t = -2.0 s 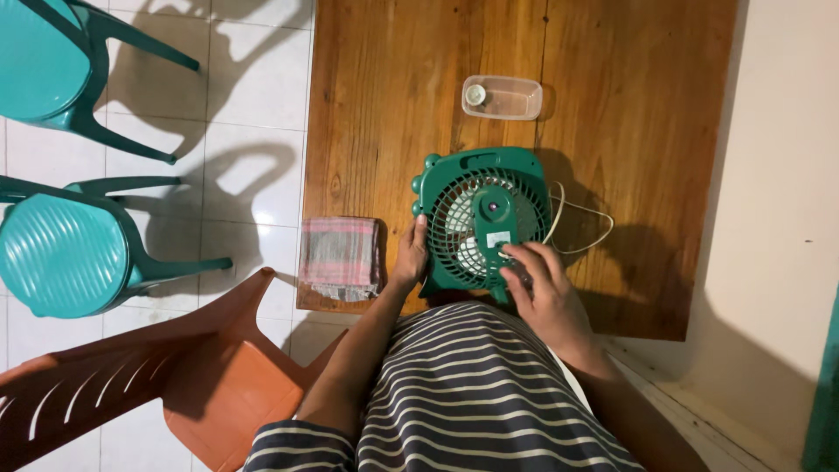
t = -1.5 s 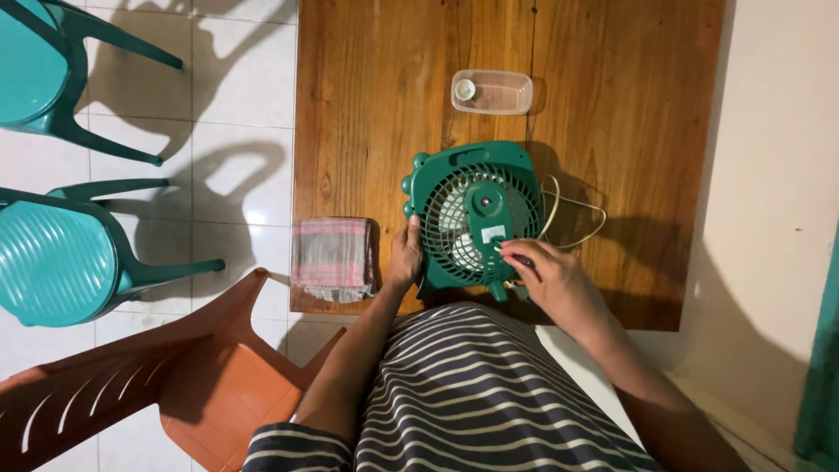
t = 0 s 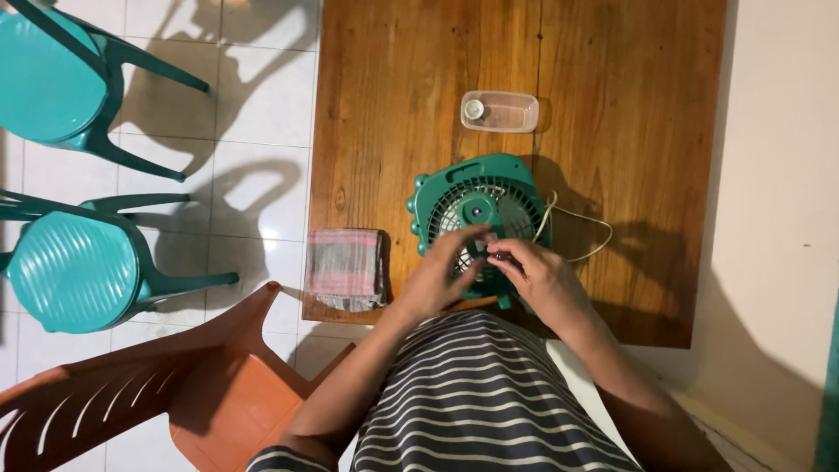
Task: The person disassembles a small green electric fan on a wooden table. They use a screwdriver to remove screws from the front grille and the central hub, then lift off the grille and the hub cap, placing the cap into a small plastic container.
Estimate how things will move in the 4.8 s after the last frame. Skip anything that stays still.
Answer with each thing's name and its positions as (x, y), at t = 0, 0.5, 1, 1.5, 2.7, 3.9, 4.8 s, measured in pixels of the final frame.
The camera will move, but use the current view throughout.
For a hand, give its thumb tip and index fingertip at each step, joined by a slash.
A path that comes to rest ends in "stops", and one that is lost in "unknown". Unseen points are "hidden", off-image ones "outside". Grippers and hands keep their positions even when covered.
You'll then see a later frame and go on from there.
small green electric fan: (480, 226) (480, 226) (480, 226) (480, 226) (476, 226) (459, 221) (458, 236)
screwdriver: (496, 256) (482, 245) (480, 240) (477, 234) (576, 195) (619, 277) (533, 237)
left hand: (475, 263)/(478, 225) (484, 254)/(491, 230) (474, 244)/(474, 210) (478, 238)/(472, 216) (424, 231)/(420, 213) (446, 192)/(424, 170) (426, 215)/(402, 210)
right hand: (492, 264)/(494, 245) (476, 254)/(484, 225) (469, 250)/(452, 222) (472, 246)/(469, 224) (602, 189)/(586, 178) (651, 234)/(612, 245) (548, 248)/(540, 237)

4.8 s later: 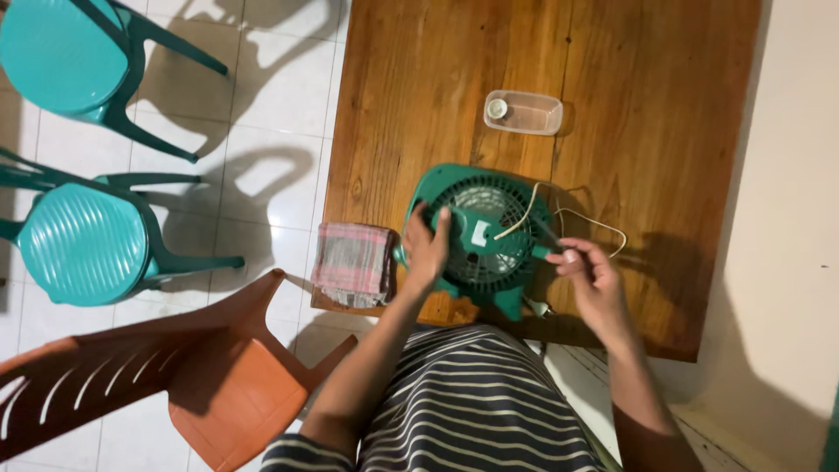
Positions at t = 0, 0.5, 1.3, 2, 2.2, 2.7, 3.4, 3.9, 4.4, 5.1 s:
screwdriver: (556, 244) (549, 267) (534, 260) hidden hidden hidden (515, 252) (519, 274) (527, 252) (613, 279)
left hand: (448, 213)/(423, 206) (423, 221)/(409, 219) (427, 227)/(413, 213) (429, 228)/(413, 213) (429, 229)/(412, 214) (428, 227)/(411, 212) stops
right hand: (570, 256)/(563, 244) (548, 275)/(546, 259) (530, 260)/(539, 274) (509, 250)/(528, 266) (509, 253)/(526, 258) (510, 260)/(532, 262) (512, 264)/(513, 245) (507, 280)/(510, 272) (514, 261)/(511, 257) (625, 272)/(611, 262)

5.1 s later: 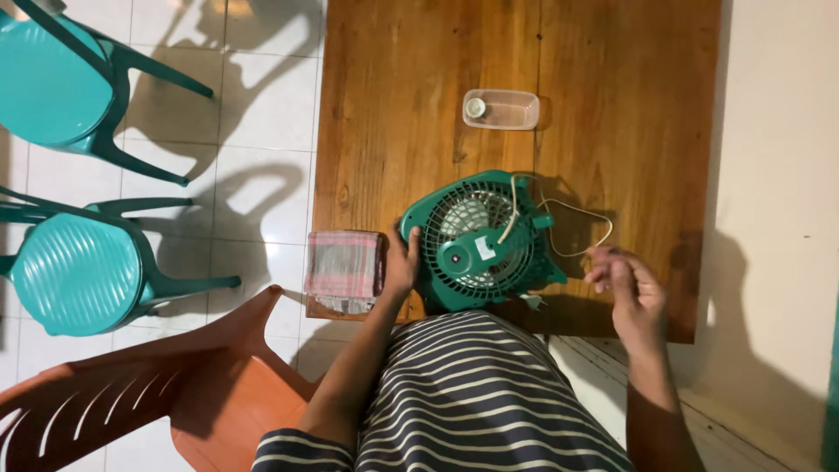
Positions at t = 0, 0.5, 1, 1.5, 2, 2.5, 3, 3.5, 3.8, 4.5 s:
small green electric fan: (477, 243) (475, 241) (495, 236) (509, 230) (491, 230) (496, 242) (488, 242) (489, 242) (489, 241) (485, 223)
screwdriver: (603, 269) (625, 273) (682, 261) (735, 279) (668, 328) (655, 343) (637, 321) (638, 320) (634, 318) (562, 294)
left hand: (415, 230)/(401, 218) (408, 228)/(399, 213) (405, 240)/(407, 229) (431, 248)/(433, 234) (390, 209)/(397, 195) (398, 208)/(408, 193) (400, 210)/(406, 196) (401, 216)/(409, 200) (402, 215)/(407, 199) (428, 168)/(428, 156)
right hand: (614, 261)/(600, 253) (612, 267)/(609, 269) (622, 281)/(657, 268) (667, 295)/(711, 279) (609, 324)/(652, 322) (602, 341)/(637, 339) (588, 324)/(618, 322) (592, 322)/(620, 321) (589, 319)/(617, 318) (524, 293)/(548, 291)

